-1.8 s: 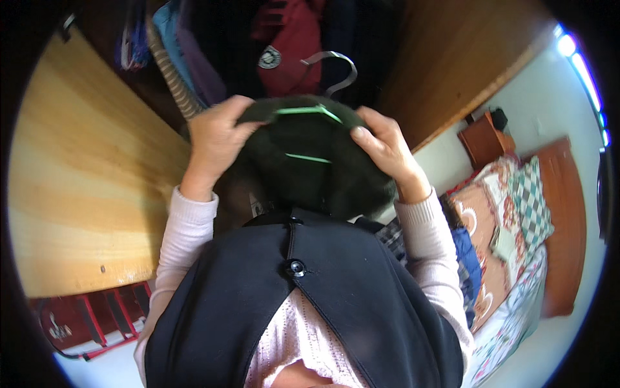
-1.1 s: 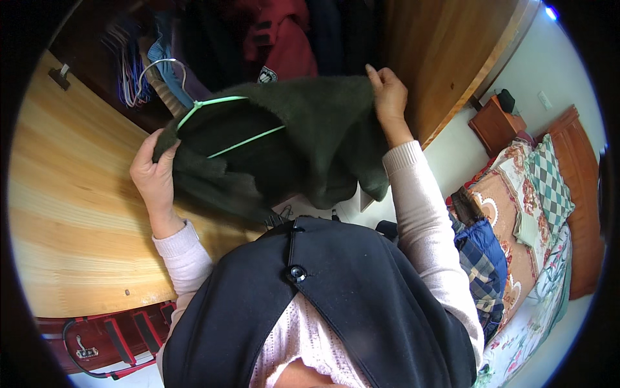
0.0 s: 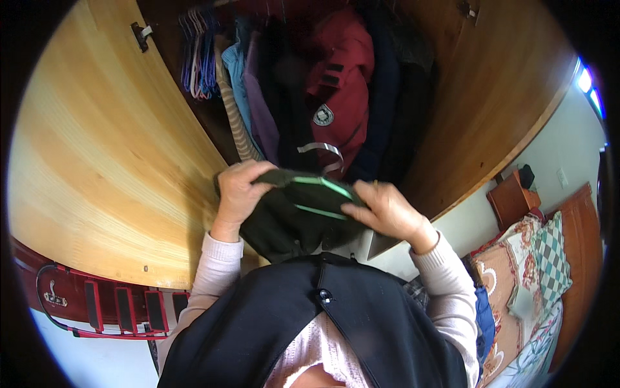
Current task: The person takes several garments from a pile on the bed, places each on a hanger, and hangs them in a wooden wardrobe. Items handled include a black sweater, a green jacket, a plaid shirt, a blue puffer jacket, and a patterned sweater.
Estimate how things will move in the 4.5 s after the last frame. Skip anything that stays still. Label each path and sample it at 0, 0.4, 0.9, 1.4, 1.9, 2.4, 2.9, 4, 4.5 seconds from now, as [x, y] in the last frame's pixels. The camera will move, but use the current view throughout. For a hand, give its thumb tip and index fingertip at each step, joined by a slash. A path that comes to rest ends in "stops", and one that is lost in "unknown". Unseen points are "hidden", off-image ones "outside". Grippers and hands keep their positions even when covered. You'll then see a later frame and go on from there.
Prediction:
dark green fleece garment: [300, 213] [332, 224] [345, 199] [329, 123] [298, 91] [280, 95] [310, 126] hidden hidden
mint green hanger: [320, 182] [338, 193] [339, 129] [319, 51] outside [288, 10] hidden hidden hidden
navy and beige plaid jacket: [466, 327] [466, 327] [466, 327] hidden hidden hidden hidden [462, 371] [482, 377]
thin violet hanger: hidden hidden hidden hidden hidden hidden hidden [459, 382] [457, 368]
purple top: [260, 107] [260, 107] [260, 107] [231, 91] [234, 80] [245, 68] [262, 104] hidden hidden
black sweaters: [288, 97] [288, 97] [288, 97] [271, 68] [256, 66] [261, 66] [283, 104] hidden hidden
light blue garment: [237, 82] [237, 82] [237, 82] [229, 51] [238, 31] [238, 31] [238, 31] hidden hidden
left hand: [276, 181]/[271, 169] [313, 188]/[315, 177] [329, 82]/[324, 65] [279, 82]/[261, 58] [276, 92]/[268, 68] [262, 106]/[258, 86] [312, 185]/[310, 177] [431, 316]/[429, 314] [445, 320]/[470, 313]
right hand: [348, 211]/[360, 198] [353, 221]/[351, 216] [354, 155]/[341, 153] [323, 64]/[316, 71] [283, 11]/[287, 14] [271, 76]/[287, 61] [315, 204]/[316, 199] [434, 340]/[433, 350] [422, 296]/[424, 294]

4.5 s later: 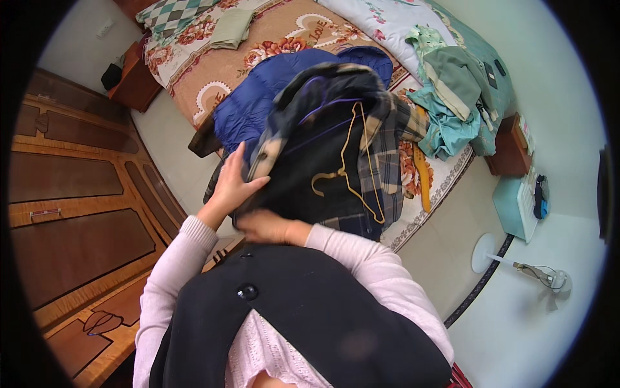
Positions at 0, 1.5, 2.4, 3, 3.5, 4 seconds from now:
navy and beige plaid jacket: [325, 150] [283, 161] [251, 150] [287, 152] [300, 124] [534, 210]
thin violet hanger: [327, 105] [408, 177] [372, 179] stops
orange wire hanger: [354, 167] [354, 167] [354, 167] [354, 167] [354, 167] [333, 232]
left hand: [261, 180]/[241, 142] [189, 135]/[186, 132] [299, 220]/[316, 212] [270, 230]/[282, 219] [257, 176]/[252, 146] [284, 200]/[289, 188]
right hand: [246, 230]/[243, 225] [439, 193]/[415, 184] [305, 157]/[299, 153] [372, 144]/[358, 139] [381, 85]/[384, 67] [458, 234]/[461, 238]

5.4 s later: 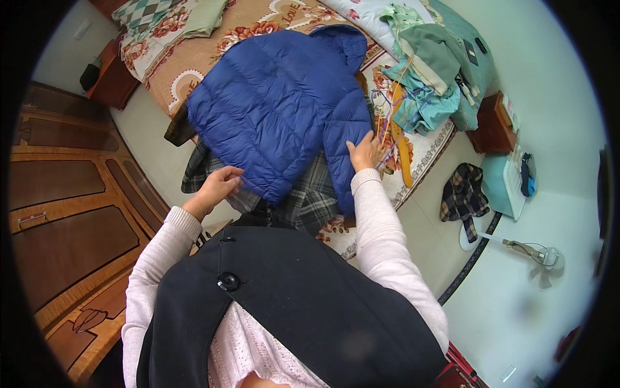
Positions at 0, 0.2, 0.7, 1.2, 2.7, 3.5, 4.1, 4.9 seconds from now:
thin violet hanger: [386, 121] [386, 135] stops
orange wire hanger: [384, 131] [370, 118] [364, 138] stops
blue puffer jacket: [281, 112] [278, 112] [265, 93] [257, 109] [259, 131] [145, 137] [224, 93] [223, 133]
left hand: [239, 179]/[244, 173] [232, 181]/[237, 175] [235, 131]/[231, 114] [232, 169]/[244, 161] [62, 162]/[58, 142] [127, 198]/[114, 175] [200, 185]/[186, 154] [165, 147]/[166, 137]
right hand: [350, 143]/[373, 132] [347, 148]/[368, 144] [247, 175]/[249, 168] [291, 149]/[294, 142] [225, 116]/[219, 106] [115, 166]/[107, 152] [259, 59]/[253, 65] [265, 72]/[268, 61]

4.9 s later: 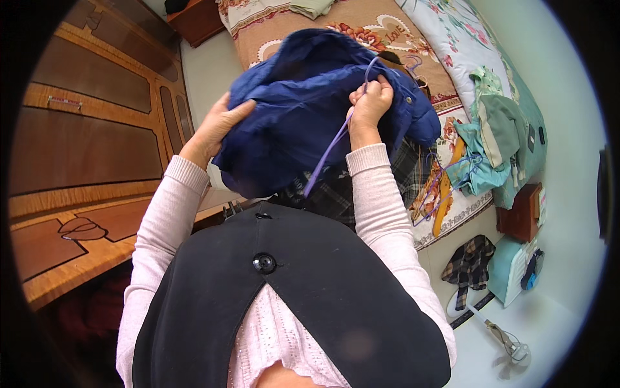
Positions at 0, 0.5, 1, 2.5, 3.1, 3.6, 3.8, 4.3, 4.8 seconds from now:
blue puffer jacket: [310, 116] [319, 126] [339, 121] [130, 200] [118, 356] [167, 387] [197, 384] outside outside
lavender plastic hanger: [354, 112] [348, 111] [334, 96] [61, 217] hidden hidden hidden outside outside
left hand: [257, 102]/[255, 92] [262, 125]/[265, 112] [256, 138]/[276, 121] [112, 315]/[94, 304] unknown
right hand: [371, 82]/[375, 73] [381, 94]/[382, 91] [346, 89]/[353, 83] [249, 262]/[220, 203] [181, 328]/[151, 342] [211, 310]/[201, 319] [215, 291]/[207, 299] [189, 303]/[186, 304] [124, 362]/[98, 364]

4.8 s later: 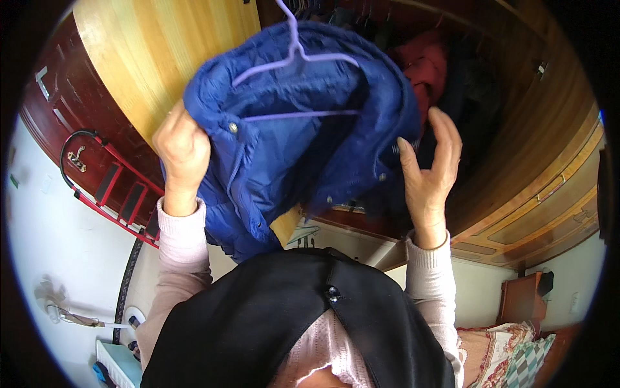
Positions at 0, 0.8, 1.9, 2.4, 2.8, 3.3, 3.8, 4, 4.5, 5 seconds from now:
dark green fleece garment: [364, 86] [364, 86] [364, 86] [364, 86] [364, 86] [364, 86] [364, 86] [364, 86] [396, 93] [375, 116]
mint green hanger: hidden hidden hidden [385, 16] [385, 16] [385, 16] [385, 16] [385, 16] [398, 19] [399, 19]
blue puffer jacket: [286, 141] [317, 163] [311, 179] [281, 174] [294, 172] [335, 170] [344, 176] [336, 154] [335, 111] [316, 107]
lavender plastic hanger: [295, 68] [424, 115] [338, 137] [284, 137] [311, 148] [357, 151] [375, 171] [375, 160] [373, 148] [335, 68]
purple top: [327, 75] [327, 75] [327, 75] [327, 75] [327, 75] [327, 75] [327, 75] [325, 89] [375, 102] [360, 113]
black sweaters: hidden hidden hidden [347, 72] [347, 72] [347, 72] [347, 72] [347, 72] [400, 55] [381, 89]
left hand: [195, 117]/[207, 92] [243, 144]/[244, 139] [280, 173]/[281, 167] [232, 207]/[236, 182] [271, 204]/[267, 196] [344, 198]/[346, 177] [336, 75]/[327, 60] [343, 49]/[334, 38] [397, 73]/[400, 52] [338, 44]/[327, 43]
right hand: [402, 141]/[432, 113] [432, 138]/[430, 142] [358, 131]/[365, 129] [304, 126]/[311, 119] [323, 161]/[338, 146] [347, 163]/[345, 165] [376, 188]/[369, 191] [374, 181]/[368, 182] [368, 168]/[364, 170] [335, 84]/[328, 92]

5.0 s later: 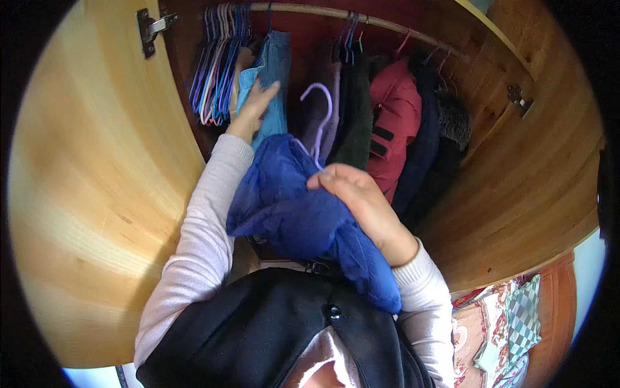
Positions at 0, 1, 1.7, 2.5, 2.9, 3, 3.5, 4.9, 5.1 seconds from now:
blue puffer jacket: [300, 213] [294, 134] [296, 143] [279, 130] [278, 139] [274, 148] [274, 148] hidden hidden
lavender plastic hanger: [317, 150] [326, 24] [325, 34] hidden hidden hidden hidden hidden hidden
blue patterned sweater: hidden hidden hidden hidden hidden hidden [429, 382] outside outside
light blue garment: [266, 97] [251, 91] [238, 112] [238, 112] [238, 112] [238, 112] hidden hidden hidden
left hand: [283, 82]/[262, 79] [269, 92]/[257, 87] [291, 83]/[289, 73] [273, 193]/[280, 160] [269, 227]/[272, 209] [282, 245]/[281, 234] [386, 324]/[397, 322] [434, 378]/[463, 370] [461, 368]/[476, 377]
right hand: [322, 177]/[309, 186] [316, 36]/[314, 44] [304, 104]/[320, 92] [291, 235]/[283, 226] [314, 264]/[312, 253] [318, 273]/[315, 262] [363, 308]/[364, 301] [454, 373]/[447, 374] [441, 373]/[441, 379]

